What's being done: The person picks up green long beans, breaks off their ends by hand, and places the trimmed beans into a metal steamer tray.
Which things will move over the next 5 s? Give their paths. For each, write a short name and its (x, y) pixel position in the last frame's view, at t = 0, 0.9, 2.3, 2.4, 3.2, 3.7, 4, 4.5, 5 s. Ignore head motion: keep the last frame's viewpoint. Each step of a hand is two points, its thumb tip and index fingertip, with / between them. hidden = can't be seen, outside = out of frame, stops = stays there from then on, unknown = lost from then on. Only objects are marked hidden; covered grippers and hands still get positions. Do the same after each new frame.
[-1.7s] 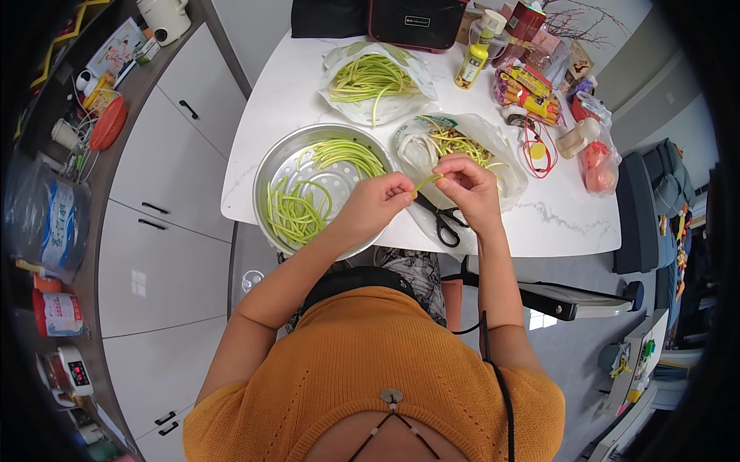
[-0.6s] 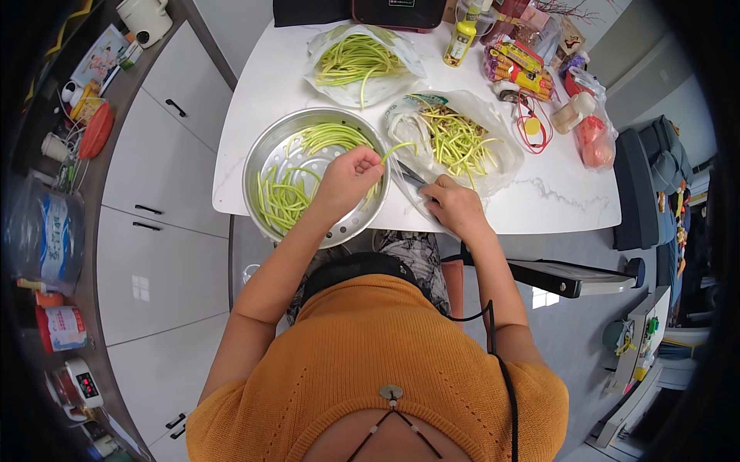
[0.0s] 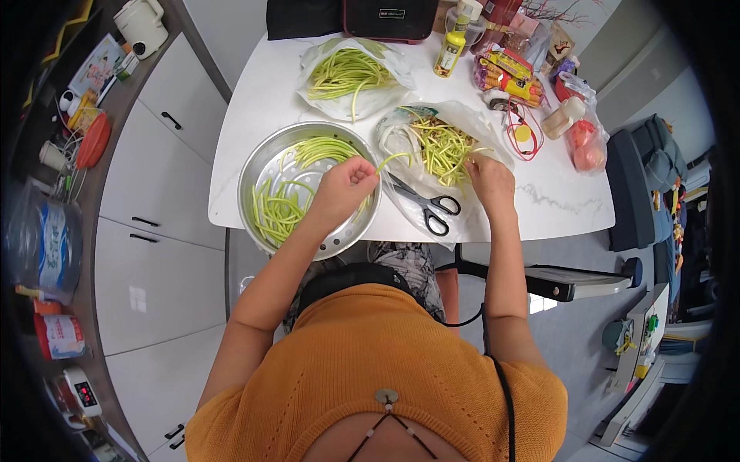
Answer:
black scissors: (425, 204) (425, 204) (452, 195) (452, 191) (451, 185) (435, 202) (428, 199) (417, 207) (417, 207)
green long bean: (388, 159) (389, 159) (404, 137) (407, 134) (427, 145) (337, 191) (311, 195) hidden hidden
left hand: (375, 180)/(373, 178) (376, 178)/(375, 176) (394, 157)/(392, 155) (402, 153)/(399, 152) (429, 167)/(426, 166) (323, 191)/(324, 187) (292, 195)/(297, 192) (312, 185)/(313, 178) (268, 183)/(266, 178)
right hand: (472, 166)/(470, 151) (475, 160)/(475, 151) (461, 222)/(452, 194) (461, 215)/(447, 191) (451, 198)/(445, 185) (446, 224)/(442, 200) (441, 221)/(440, 195) (430, 198)/(429, 189) (376, 199)/(370, 193)

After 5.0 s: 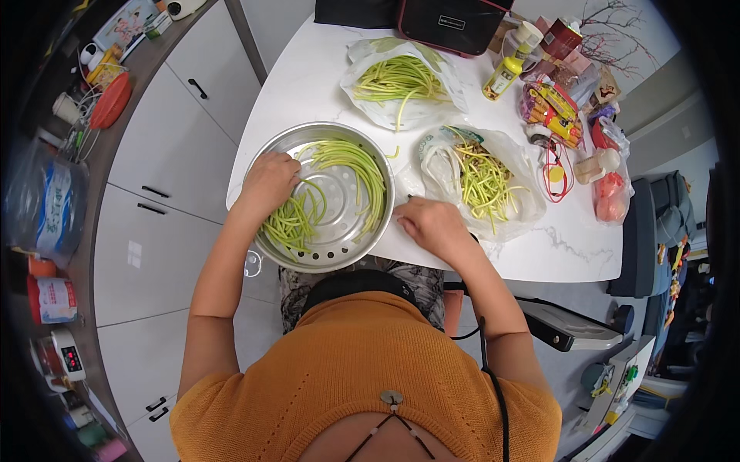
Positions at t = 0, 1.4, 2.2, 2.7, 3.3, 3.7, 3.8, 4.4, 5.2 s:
green long bean: hidden hidden (413, 156) (429, 172) (427, 166) (421, 186) (421, 186) (428, 189) (432, 193)
left hand: (297, 178)/(295, 172) (346, 155)/(352, 148) (345, 159)/(347, 151) (374, 191)/(374, 179) (375, 203)/(376, 194) (372, 207)/(373, 200) (372, 208)/(373, 200) (374, 204)/(374, 196) (384, 208)/(384, 198)
right hand: (408, 218)/(403, 211) (481, 194)/(483, 189) (453, 199)/(438, 196) (460, 224)/(440, 164) (467, 191)/(447, 152) (466, 183)/(447, 168) (465, 183)/(448, 167) (478, 214)/(442, 179) (467, 249)/(438, 184)

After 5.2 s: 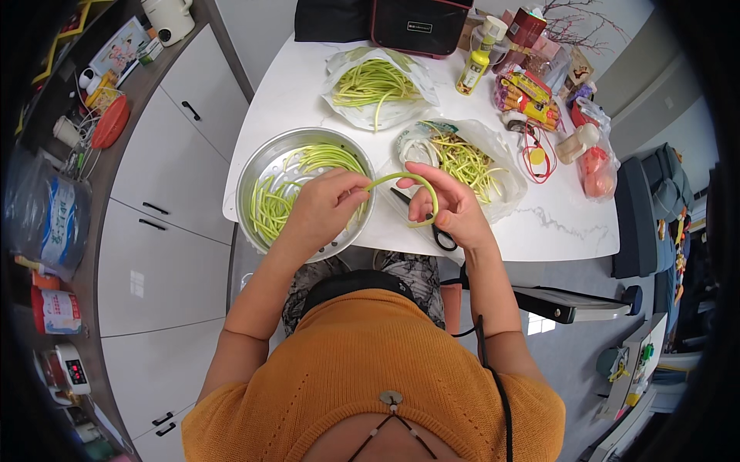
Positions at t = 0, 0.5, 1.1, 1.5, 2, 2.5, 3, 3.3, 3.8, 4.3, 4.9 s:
green long bean: (405, 174) (399, 188) (397, 177) (397, 196) (385, 195) (325, 162) (342, 167) (363, 170) (382, 179) (396, 190) (377, 174)
left hand: (364, 195)/(363, 186) (368, 199)/(368, 190) (371, 202)/(370, 193) (391, 206)/(389, 198) (385, 191)/(386, 191) (311, 142)/(319, 141) (332, 148)/(337, 147) (358, 157)/(363, 156) (373, 179)/(373, 177) (385, 193)/(388, 190) (360, 178)/(364, 174)
right hand: (441, 217)/(409, 166) (427, 194)/(412, 177) (434, 174)/(435, 159) (413, 191)/(422, 163) (408, 188)/(410, 182) (453, 175)/(455, 171) (432, 181)/(433, 168) (396, 203)/(397, 190) (425, 179)/(426, 178) (431, 173)/(428, 174) (430, 187)/(432, 181)

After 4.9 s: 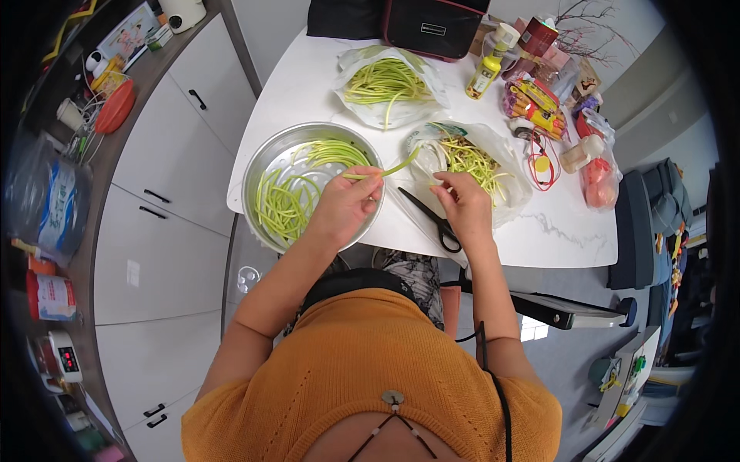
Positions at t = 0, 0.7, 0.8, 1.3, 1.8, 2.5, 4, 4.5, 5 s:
green long bean: (387, 172) (378, 169) (382, 171) (388, 176) (332, 162) (304, 179) hidden hidden hidden
left hand: (370, 175)/(375, 172) (362, 172)/(369, 168) (367, 173)/(373, 170) (372, 179)/(379, 174) (324, 170)/(325, 163) (295, 181)/(300, 174) (371, 166)/(372, 161) (358, 180)/(368, 169) (353, 168)/(365, 158)
right hand: (438, 189)/(440, 183) (384, 211)/(378, 176) (380, 215)/(372, 193) (378, 212)/(374, 185) (405, 216)/(400, 211) (481, 177)/(481, 166) (407, 199)/(407, 197) (479, 180)/(489, 171) (462, 185)/(465, 177)

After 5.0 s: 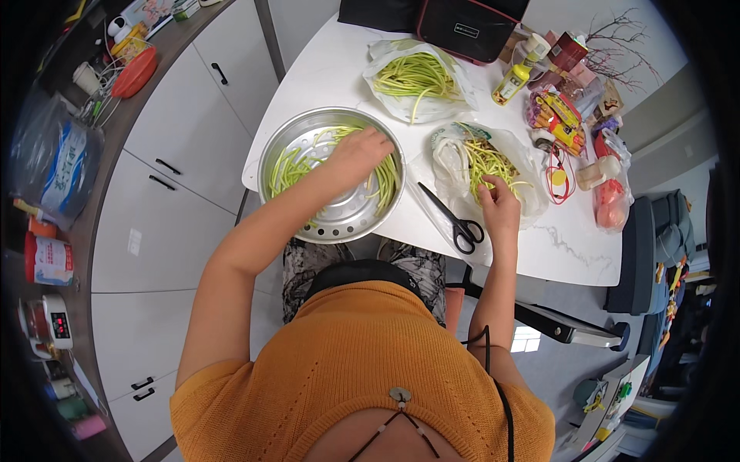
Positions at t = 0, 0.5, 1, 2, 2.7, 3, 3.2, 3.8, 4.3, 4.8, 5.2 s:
green long bean: hidden (411, 163) (414, 159) (426, 193) (415, 193) (432, 201) (435, 192) (396, 169) (352, 136) (403, 152) (417, 172)
left hand: (375, 157)/(388, 149) (395, 159)/(398, 153) (401, 162)/(404, 151) (412, 201)/(416, 191) (401, 189)/(406, 185) (422, 206)/(425, 203) (423, 201)/(423, 197) (395, 157)/(399, 153) (340, 129)/(340, 126) (384, 156)/(385, 145) (403, 179)/(413, 166)
right hand: (481, 188)/(484, 180) (450, 181)/(443, 175) (436, 193)/(433, 183) (437, 198)/(437, 187) (444, 200)/(440, 193) (455, 188)/(447, 182) (459, 182)/(452, 175) (440, 195)/(443, 192) (503, 185)/(505, 184) (472, 180)/(464, 179) (444, 191)/(436, 194)

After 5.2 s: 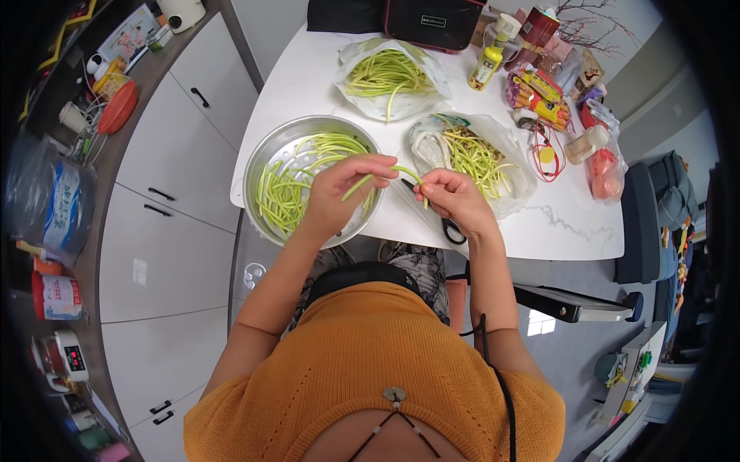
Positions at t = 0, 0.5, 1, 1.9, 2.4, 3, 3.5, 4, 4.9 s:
green long bean: (393, 169) (394, 164) (410, 171) (413, 187) (407, 189) (406, 189) (365, 172) (316, 189) hidden
left hand: (379, 178)/(387, 163) (372, 175)/(381, 155) (390, 190)/(396, 177) (396, 201)/(399, 194) (397, 202)/(402, 203) (396, 202)/(401, 203) (351, 175)/(356, 171) (306, 179)/(315, 175) (348, 170)/(354, 165)
right hand: (423, 184)/(416, 188) (427, 196)/(424, 189) (420, 204)/(420, 169) (435, 184)/(429, 168) (430, 187)/(429, 177) (425, 189)/(430, 179) (445, 181)/(447, 178) (469, 172)/(469, 163) (455, 181)/(454, 174)

